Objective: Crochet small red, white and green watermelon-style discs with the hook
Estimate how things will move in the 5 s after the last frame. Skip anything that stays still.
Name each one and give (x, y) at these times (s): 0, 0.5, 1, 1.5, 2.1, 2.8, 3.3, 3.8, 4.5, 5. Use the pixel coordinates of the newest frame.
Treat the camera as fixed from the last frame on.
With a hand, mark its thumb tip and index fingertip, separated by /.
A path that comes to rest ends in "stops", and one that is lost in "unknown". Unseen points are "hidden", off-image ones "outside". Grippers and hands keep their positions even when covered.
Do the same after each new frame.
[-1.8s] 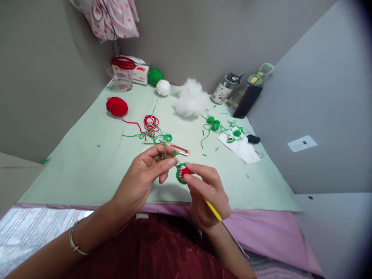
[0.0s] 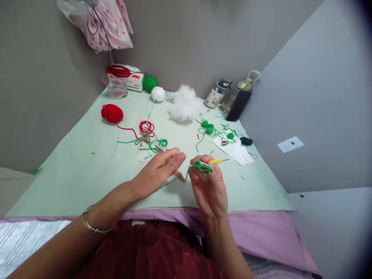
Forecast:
red, white and green crocheted watermelon piece: (202, 167) (204, 164) (201, 163) (188, 167) (185, 171) (177, 174) (178, 177) (176, 172) stops
yellow-handled crochet hook: (214, 162) (218, 163) (217, 163) (217, 180) (217, 181) (218, 168) (213, 165) (214, 174) (203, 168) (207, 174)
left hand: (189, 149)/(174, 170) (185, 138)/(180, 158) (130, 116)/(161, 139) (190, 174)/(185, 176) (187, 175)/(191, 170) (177, 178)/(169, 178) (178, 178)/(170, 177) (182, 173)/(175, 176) (178, 169)/(174, 168) (177, 171)/(176, 172)
right hand: (208, 162)/(202, 162) (210, 160)/(202, 159) (208, 159)/(202, 159) (197, 169)/(193, 166) (196, 173)/(190, 170) (204, 165)/(199, 169) (200, 166)/(196, 168) (195, 170)/(189, 168) (190, 165)/(185, 165) (187, 168)/(181, 166)

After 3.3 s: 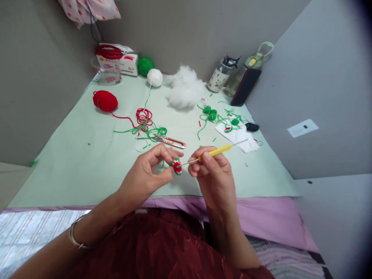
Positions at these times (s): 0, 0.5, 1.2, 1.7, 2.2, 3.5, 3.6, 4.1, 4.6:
red, white and green crocheted watermelon piece: (177, 167) (174, 161) (171, 158) (173, 159) (173, 160) (175, 159) (175, 156) (175, 157) (179, 159)
yellow-handled crochet hook: (216, 152) (217, 162) (205, 156) (210, 162) (211, 160) (210, 182) (202, 194) (185, 198) (215, 182)
left hand: (177, 168)/(168, 167) (181, 162)/(174, 165) (177, 158)/(173, 156) (176, 160)/(175, 161) (174, 158)/(171, 157) (173, 157)/(168, 157) (173, 156)/(170, 157) (173, 156)/(169, 159) (171, 158)/(166, 161)
right hand: (202, 153)/(196, 156) (195, 158)/(189, 156) (190, 152)/(185, 153) (186, 156)/(179, 154) (192, 156)/(185, 155) (182, 163)/(178, 160) (181, 167)/(174, 162) (176, 169)/(168, 161) (185, 161)/(182, 165)

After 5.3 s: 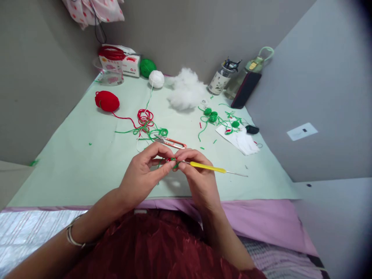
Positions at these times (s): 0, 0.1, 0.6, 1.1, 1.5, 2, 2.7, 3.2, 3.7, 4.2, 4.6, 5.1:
red, white and green crocheted watermelon piece: (174, 163) (172, 162) (176, 166) (175, 162) (171, 162) (171, 161) (185, 156) (171, 168) (164, 161) (162, 168) (172, 158) (174, 165)
yellow-handled crochet hook: (207, 167) (206, 171) (209, 178) (203, 178) (196, 184) (198, 185) (217, 168) (214, 178) (197, 149) (205, 161) (212, 166) (214, 159)
left hand: (177, 161)/(173, 161) (176, 159)/(170, 159) (182, 168)/(176, 162) (173, 159)/(170, 159) (165, 160)/(166, 163) (167, 160)/(161, 153) (189, 160)/(182, 157) (177, 170)/(178, 173) (164, 151)/(164, 161) (168, 153)/(166, 167) (173, 160)/(169, 149) (175, 166)/(166, 165)
right hand: (178, 163)/(179, 162) (183, 165)/(177, 161) (185, 164)/(178, 160) (178, 164)/(178, 165) (177, 164)/(173, 166) (178, 165)/(173, 166) (189, 157)/(193, 158) (180, 174)/(179, 173) (166, 171)/(161, 158) (179, 165)/(181, 141) (188, 158)/(179, 155) (192, 155)/(184, 156)

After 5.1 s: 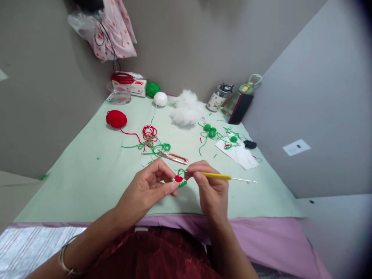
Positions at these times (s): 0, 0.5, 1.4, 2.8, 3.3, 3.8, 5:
red, white and green crocheted watermelon piece: (179, 181) (177, 177) (177, 183) (166, 170) (167, 173) (169, 177) (170, 173)
yellow-handled crochet hook: (214, 176) (224, 169) (236, 168) (190, 185) (188, 184) (191, 186) (195, 186)
left hand: (179, 181)/(172, 181) (181, 173)/(176, 174) (184, 176)/(176, 180) (166, 171)/(160, 168) (166, 173)/(160, 171) (162, 175)/(166, 174) (173, 174)/(166, 172)
right hand: (195, 171)/(188, 172) (210, 165)/(195, 176) (222, 162)/(203, 176) (171, 173)/(171, 173) (171, 171)/(172, 170) (172, 175)/(175, 175) (181, 174)/(177, 171)

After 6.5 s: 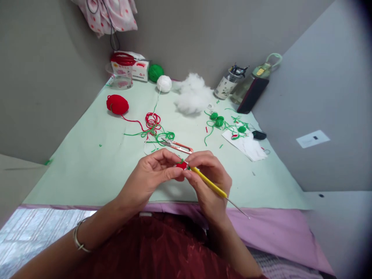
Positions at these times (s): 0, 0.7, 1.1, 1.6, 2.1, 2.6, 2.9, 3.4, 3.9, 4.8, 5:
red, white and green crocheted watermelon piece: (183, 166) (182, 167) (187, 165) (185, 166) (184, 167) (185, 169) (183, 166) (180, 164) (174, 159) stops
yellow-handled crochet hook: (209, 182) (217, 187) (221, 194) (215, 183) (220, 181) (230, 184) (223, 178) (222, 216) (213, 235) (225, 198) (228, 189)
left hand: (186, 166)/(180, 164) (123, 104)/(133, 122) (187, 167)/(187, 170) (187, 161)/(187, 151) (189, 166)/(191, 148) (189, 167)/(189, 145) (187, 164)/(184, 140) (187, 163)/(181, 139) (175, 160)/(173, 142) (177, 161)/(175, 144) (180, 162)/(177, 146)
right hand: (187, 169)/(190, 169) (188, 170)/(193, 175) (190, 173)/(194, 173) (195, 175)/(193, 168) (196, 176)/(195, 167) (201, 172)/(196, 168) (203, 171)/(195, 163) (192, 183)/(187, 173) (183, 194)/(175, 183) unknown

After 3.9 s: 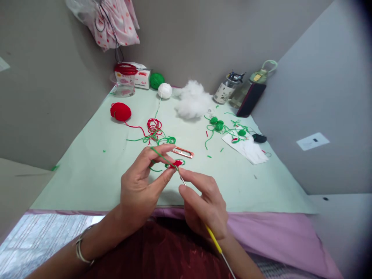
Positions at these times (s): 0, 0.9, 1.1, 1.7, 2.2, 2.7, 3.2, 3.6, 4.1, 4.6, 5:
red, white and green crocheted watermelon piece: (176, 164) (176, 166) (176, 166) (177, 165) (174, 170) (173, 168) (184, 174) (182, 170) (180, 169) (183, 174) (177, 171)
yellow-handled crochet hook: (213, 237) (224, 202) (227, 193) (206, 227) (222, 208) (231, 193) (222, 180) (220, 190) (222, 181) (217, 175) (224, 181)
left hand: (176, 165)/(174, 148) (178, 166)/(176, 150) (181, 167)/(177, 152) (181, 166)/(179, 147) (184, 171)/(185, 149) (172, 169)/(184, 156) (186, 175)/(189, 157) (186, 168)/(187, 152) (185, 165)/(182, 145) (188, 168)/(188, 149) (184, 163)/(188, 155)

